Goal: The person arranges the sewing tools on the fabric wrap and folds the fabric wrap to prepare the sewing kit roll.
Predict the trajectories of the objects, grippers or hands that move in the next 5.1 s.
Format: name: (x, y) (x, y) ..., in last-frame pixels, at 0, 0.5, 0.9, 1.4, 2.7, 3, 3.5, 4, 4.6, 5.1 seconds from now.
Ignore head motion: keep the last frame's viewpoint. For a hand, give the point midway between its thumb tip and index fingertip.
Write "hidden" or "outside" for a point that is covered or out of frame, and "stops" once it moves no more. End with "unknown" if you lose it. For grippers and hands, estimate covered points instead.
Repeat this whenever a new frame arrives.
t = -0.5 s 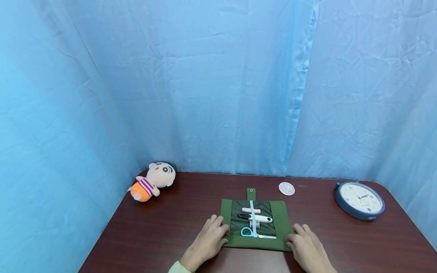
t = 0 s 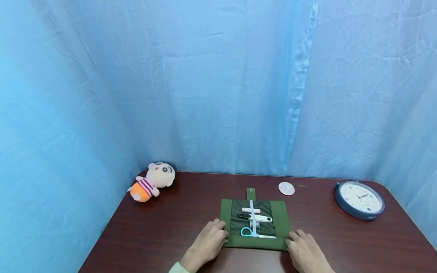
green fabric sewing kit wrap: (255, 224) (254, 225) (255, 224) (255, 223) (254, 222) (252, 229) stops
left hand: (230, 239) (227, 243) (226, 240) (226, 237) (224, 230) (222, 232) (222, 230) (222, 225) stops
right hand: (292, 247) (291, 247) (292, 246) (290, 240) (290, 232) (289, 233) (288, 231) stops

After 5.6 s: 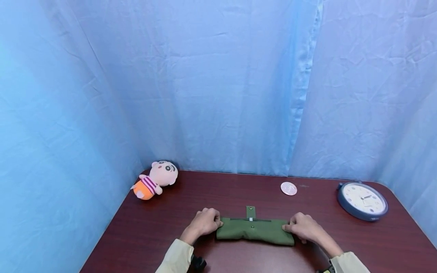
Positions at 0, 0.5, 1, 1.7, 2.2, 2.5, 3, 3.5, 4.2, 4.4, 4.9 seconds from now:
left hand: (223, 223) (229, 221) (236, 223) (245, 231) stops
right hand: (291, 229) (285, 226) (287, 228) (289, 225) (287, 224) (282, 217) (257, 209) (256, 209) (254, 219) (255, 223) (255, 227)

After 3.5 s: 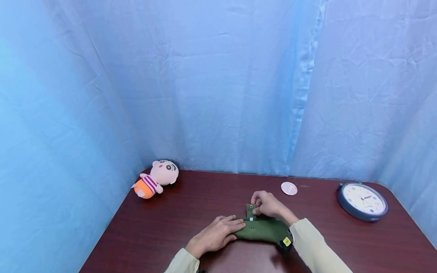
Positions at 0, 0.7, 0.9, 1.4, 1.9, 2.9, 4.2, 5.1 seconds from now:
left hand: (245, 229) (244, 229) (244, 229) (245, 229) (245, 229) (245, 230) (245, 231) (248, 240)
right hand: (256, 208) (255, 218) (255, 222) (256, 226) (255, 230) (256, 230) (256, 231) (268, 241)

